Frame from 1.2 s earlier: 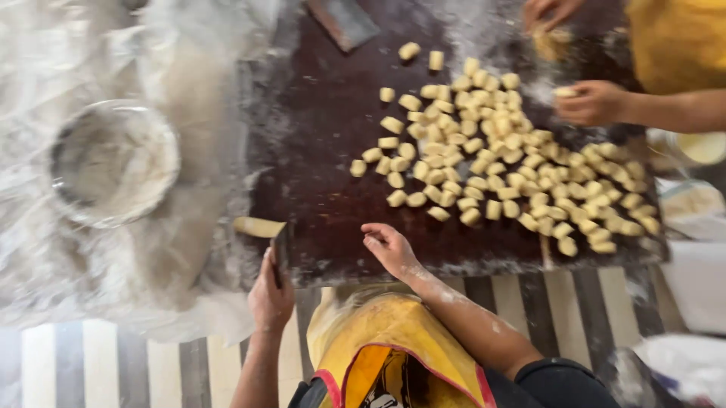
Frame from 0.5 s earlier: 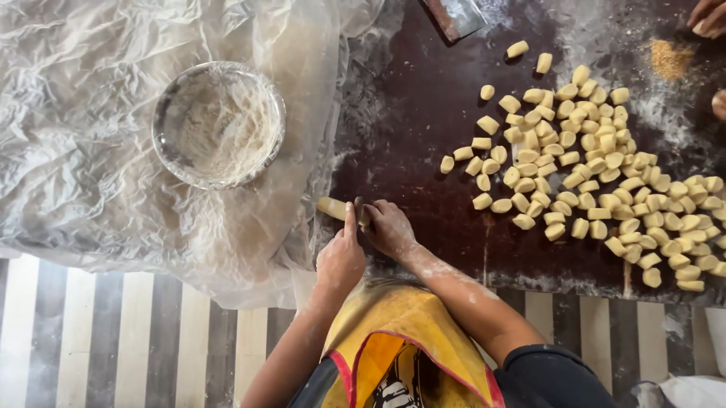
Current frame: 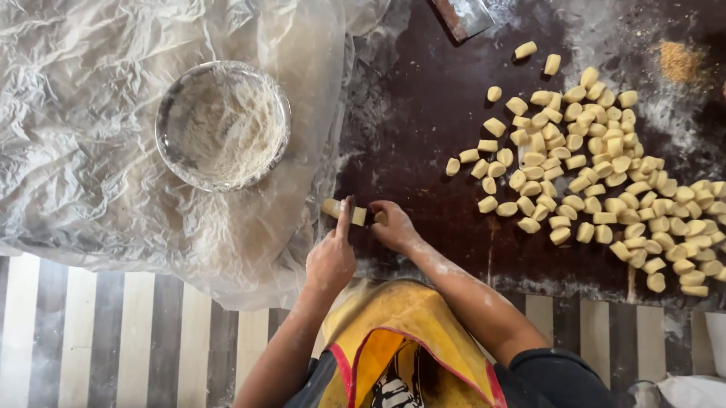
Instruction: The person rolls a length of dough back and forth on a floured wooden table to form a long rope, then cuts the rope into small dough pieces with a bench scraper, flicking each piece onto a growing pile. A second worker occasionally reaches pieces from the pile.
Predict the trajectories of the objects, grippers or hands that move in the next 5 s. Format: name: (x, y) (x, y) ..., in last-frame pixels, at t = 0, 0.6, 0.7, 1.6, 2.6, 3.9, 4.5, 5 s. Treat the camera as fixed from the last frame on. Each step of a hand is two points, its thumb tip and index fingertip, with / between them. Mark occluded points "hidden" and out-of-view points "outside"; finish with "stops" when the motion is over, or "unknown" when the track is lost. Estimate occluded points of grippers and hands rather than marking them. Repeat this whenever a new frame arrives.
metal bench scraper: (349, 215) (339, 212) (342, 213) (309, 236) (385, 221) (351, 242) (351, 242) hidden
short length of dough rope: (334, 209) (334, 209) (334, 209) (331, 207) (374, 223) (426, 251) (471, 259) (619, 295)
small cut dough piece: hidden (348, 215) (350, 215) (453, 207) stops
small cut dough piece: hidden hidden hidden hidden hidden (476, 245) (578, 271) (578, 271)
left hand: (345, 248)/(343, 199) (338, 248)/(333, 198) (337, 246)/(339, 198) (307, 256)/(278, 225) (378, 243)/(385, 204) (420, 255)/(419, 239) (459, 254)/(455, 241) (706, 374)/(721, 369)
right hand: (377, 222)/(374, 202) (377, 209)/(365, 207) (355, 217)/(363, 210) (337, 222)/(334, 203) (382, 247)/(384, 227) (453, 240)/(454, 230) (583, 332)/(579, 322) (668, 349)/(651, 333)

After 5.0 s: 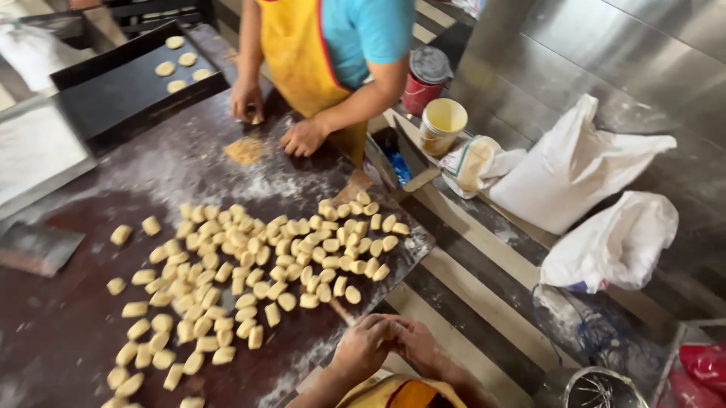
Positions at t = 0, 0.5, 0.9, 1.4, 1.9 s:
short length of dough rope: (283, 354) (394, 268) (471, 208) hidden hidden
left hand: (389, 344)/(392, 329) (457, 278)/(459, 270) (480, 208)/(473, 196) (445, 171)/(439, 162) (393, 180)/(382, 180)
right hand: (394, 323)/(383, 318) (455, 280)/(444, 276) (473, 212)/(460, 209) (435, 178)/(423, 179) (395, 176)/(378, 179)

